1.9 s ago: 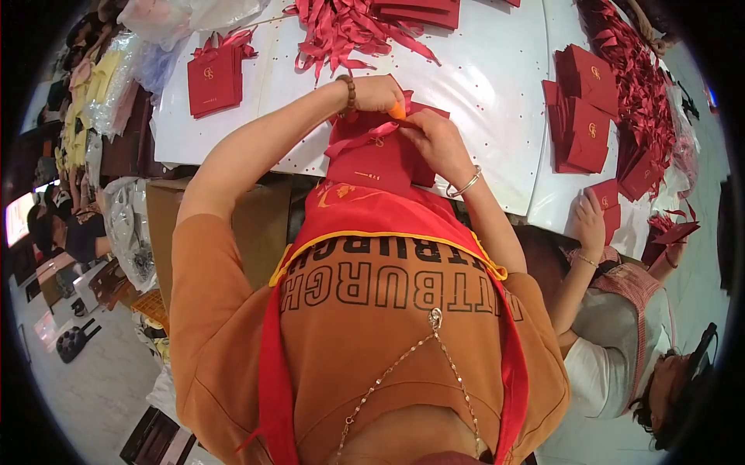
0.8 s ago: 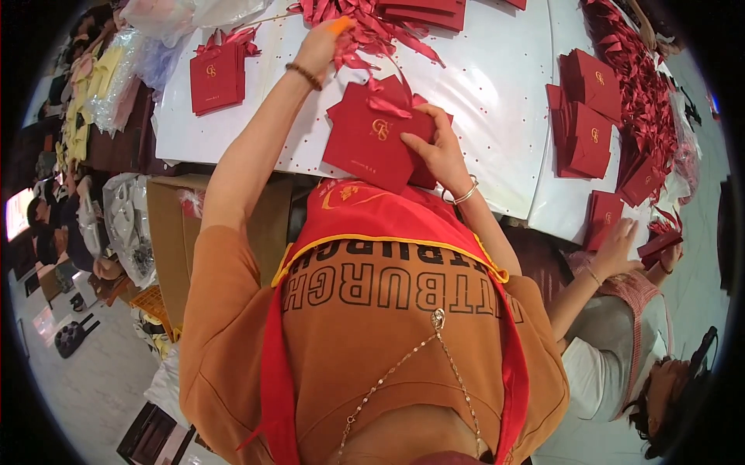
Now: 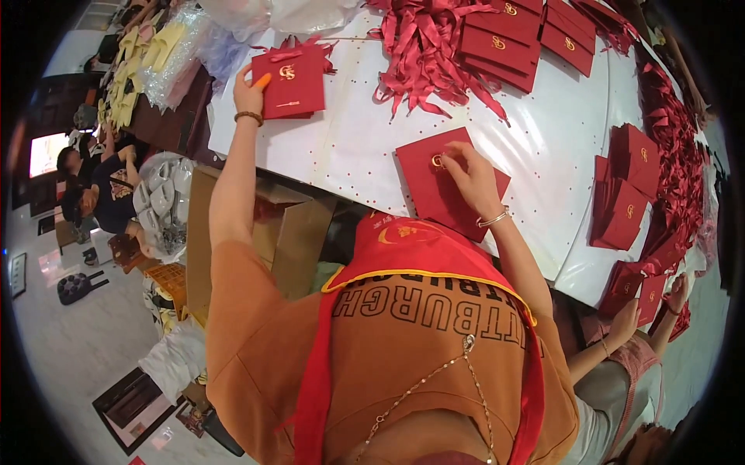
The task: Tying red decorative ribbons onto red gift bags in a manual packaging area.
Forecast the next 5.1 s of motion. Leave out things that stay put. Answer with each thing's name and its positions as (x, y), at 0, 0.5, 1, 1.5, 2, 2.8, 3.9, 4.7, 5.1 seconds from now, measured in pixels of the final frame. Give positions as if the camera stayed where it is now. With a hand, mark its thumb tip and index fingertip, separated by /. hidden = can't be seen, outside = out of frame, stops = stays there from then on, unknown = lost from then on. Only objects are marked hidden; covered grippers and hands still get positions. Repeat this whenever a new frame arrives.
red gift bag with gold logo: (442, 179) (443, 180) (457, 189) (456, 199) stops
red satin ribbon: hidden hidden (417, 106) (412, 129) (412, 125) (412, 132) (418, 165) (418, 163) (432, 167)
left hand: (270, 75)/(254, 65) (328, 51)/(330, 45) (417, 143)/(413, 139) (427, 166)/(433, 165) (439, 161)/(436, 159) (451, 160)/(453, 158) (447, 163)/(443, 168) (424, 115)/(409, 116) (464, 146)/(452, 145)
right hand: (445, 161)/(450, 144) (427, 186)/(434, 144) (441, 189)/(466, 150) (450, 174)/(462, 152) (460, 166)/(460, 157) (460, 171)/(458, 154) (455, 177)/(461, 164) (456, 167)/(464, 156) (460, 169)/(467, 157)

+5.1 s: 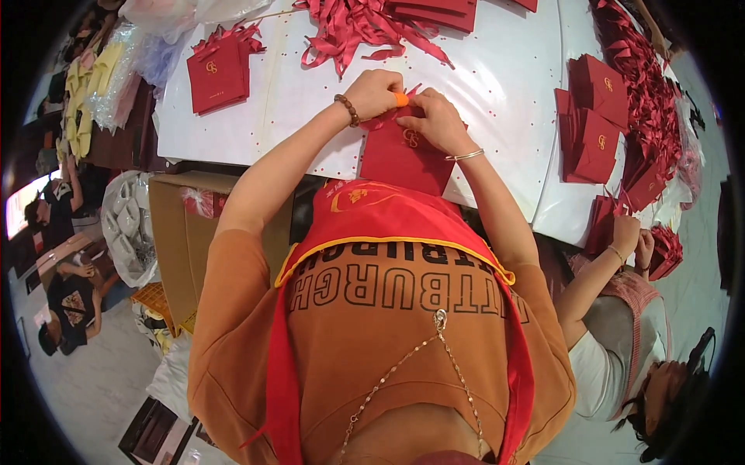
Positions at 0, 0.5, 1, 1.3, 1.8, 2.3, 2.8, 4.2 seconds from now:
red satin ribbon: (372, 123) (403, 94) (361, 112) (362, 110) (363, 109) (369, 133) (373, 140) (449, 90)
left hand: (402, 95)/(390, 97) (411, 107)/(410, 104) (418, 120)/(419, 115) (417, 119)/(421, 111) (425, 124)/(426, 117) (407, 117)/(400, 120) (414, 110)/(408, 110) (386, 97)/(390, 88)
right hand: (403, 120)/(409, 106) (432, 127)/(435, 119) (431, 129)/(430, 119) (432, 129)/(433, 119) (432, 130)/(434, 119) (417, 133)/(417, 120) (420, 133)/(421, 122) (427, 121)/(423, 105)

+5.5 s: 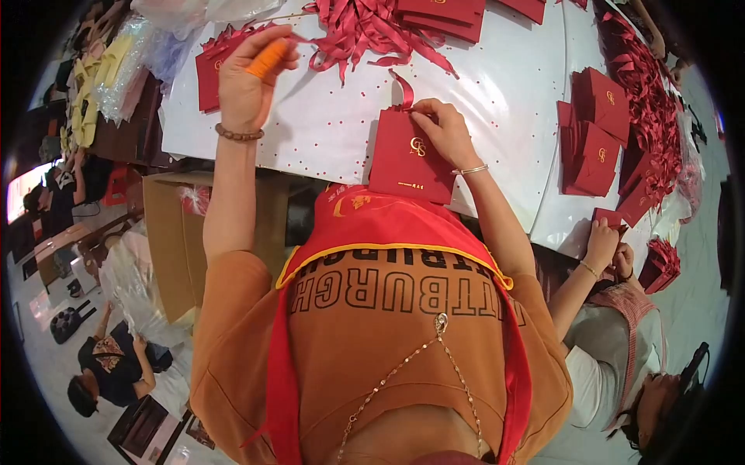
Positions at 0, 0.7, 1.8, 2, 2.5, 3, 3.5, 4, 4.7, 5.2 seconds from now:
red satin ribbon: (404, 90) (411, 95) (414, 97) (415, 98) (418, 99) (417, 97) (419, 99) (407, 100) (410, 99) (400, 98)
red satin ribbon: (310, 42) (340, 101) (337, 104) (338, 104) (340, 104) (338, 105) (342, 108) (350, 153) (348, 151) (366, 143)
left hand: (280, 53)/(287, 31) (387, 129)/(397, 120) (399, 126)/(403, 123) (400, 125)/(404, 123) (402, 126)/(405, 123) (401, 124)/(405, 117) (401, 130)/(403, 124) (394, 123)/(390, 125) (399, 120)/(399, 119) (350, 92)/(342, 93)
right hand: (414, 116)/(416, 109) (409, 137)/(412, 121) (409, 137)/(408, 124) (409, 139)/(409, 124) (410, 139)/(411, 126) (410, 140)/(411, 121) (412, 138)/(415, 125) (403, 144)/(406, 134) (401, 146)/(405, 137) (408, 136)/(413, 122)

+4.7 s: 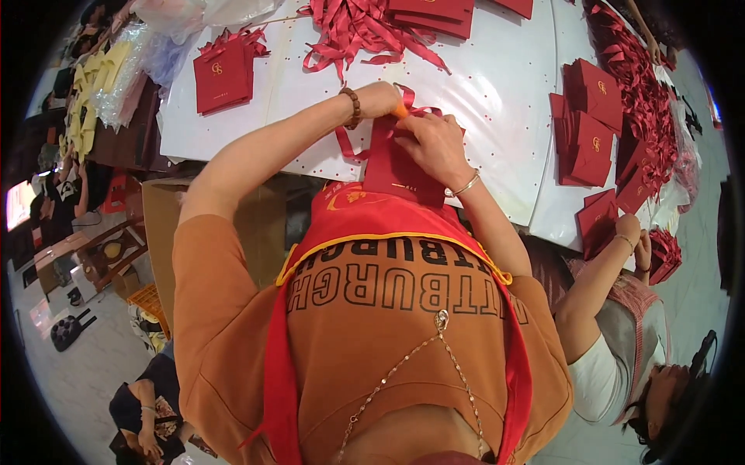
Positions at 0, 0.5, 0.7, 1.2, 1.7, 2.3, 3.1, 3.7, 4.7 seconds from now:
red gift bag with gold logo: (404, 160) (408, 157) (405, 158) (405, 156) (407, 154) (408, 156) (393, 158) (392, 158) (382, 158)
red satin ribbon: (406, 94) (397, 96) (396, 95) (391, 94) (390, 95) (393, 94) hidden hidden hidden
red satin ribbon: (348, 149) (365, 142) (364, 141) (367, 155) (413, 112) (424, 120) (360, 149) (374, 152) (388, 153)
left hand: (397, 116)/(397, 116) (349, 92)/(341, 94) (353, 88)/(347, 87) (395, 112)/(392, 111) (418, 132)/(420, 128) (419, 133)/(423, 126) (421, 119)/(413, 111) (414, 126)/(410, 125) (394, 101)/(397, 97)
right hand: (399, 141)/(403, 132) (406, 132)/(411, 119) (404, 133)/(409, 119) (427, 137)/(434, 121) (433, 138)/(431, 128) (434, 143)/(434, 133) (427, 142)/(426, 131) (419, 141)/(420, 131) (417, 140)/(419, 128)

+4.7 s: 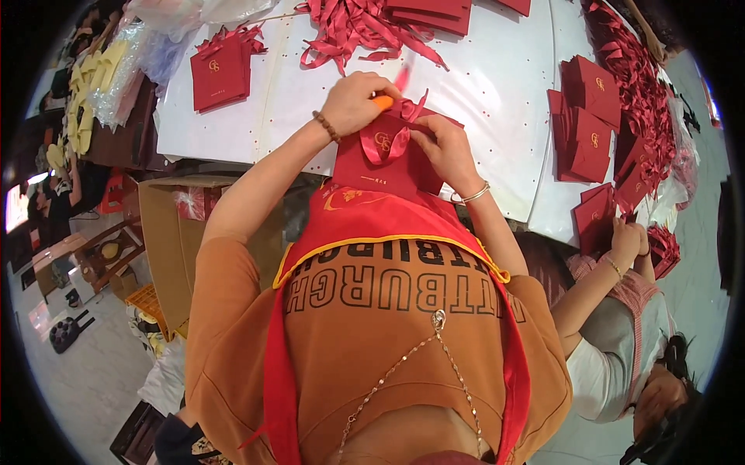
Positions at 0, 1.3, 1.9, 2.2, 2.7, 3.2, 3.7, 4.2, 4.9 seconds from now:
red gift bag with gold logo: (378, 151) (380, 138) (214, 71) stops
red satin ribbon: (384, 149) (398, 106) (205, 44) hidden hidden hidden hidden hidden hidden
red satin ribbon: hidden hidden hidden hidden (360, 50) (335, 70) (328, 57) (329, 103) (326, 108)
left hand: (390, 97)/(394, 93) (369, 122)/(373, 103) (196, 72)/(182, 68) (197, 78)/(191, 70) (385, 67)/(384, 58) (311, 107)/(330, 87) (329, 68)/(331, 63) (390, 116)/(399, 107) (391, 115)/(392, 109)
right hand: (414, 135)/(416, 123) (414, 119)/(420, 107) (412, 116)/(410, 111) (415, 118)/(415, 110) (411, 129)/(417, 106) (404, 129)/(409, 106) (407, 122)/(410, 105) (406, 119)/(411, 106) (411, 122)/(413, 104)

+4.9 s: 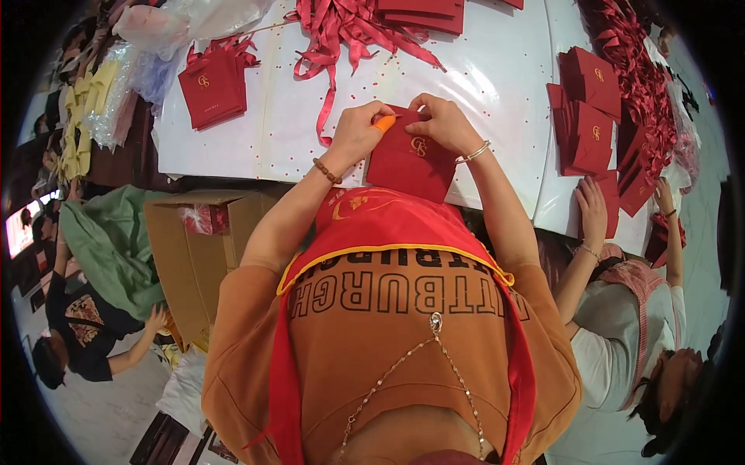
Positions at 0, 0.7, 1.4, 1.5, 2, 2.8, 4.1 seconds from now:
red satin ribbon: (324, 119) (321, 129) (324, 132) (324, 133) (344, 145) (345, 145) (333, 127)
left hand: (389, 121)/(390, 115) (392, 119)/(391, 118) (393, 120)/(391, 117) (394, 122)/(393, 118) (391, 109)/(386, 113) (355, 81)/(357, 88) (260, 124)/(255, 118)

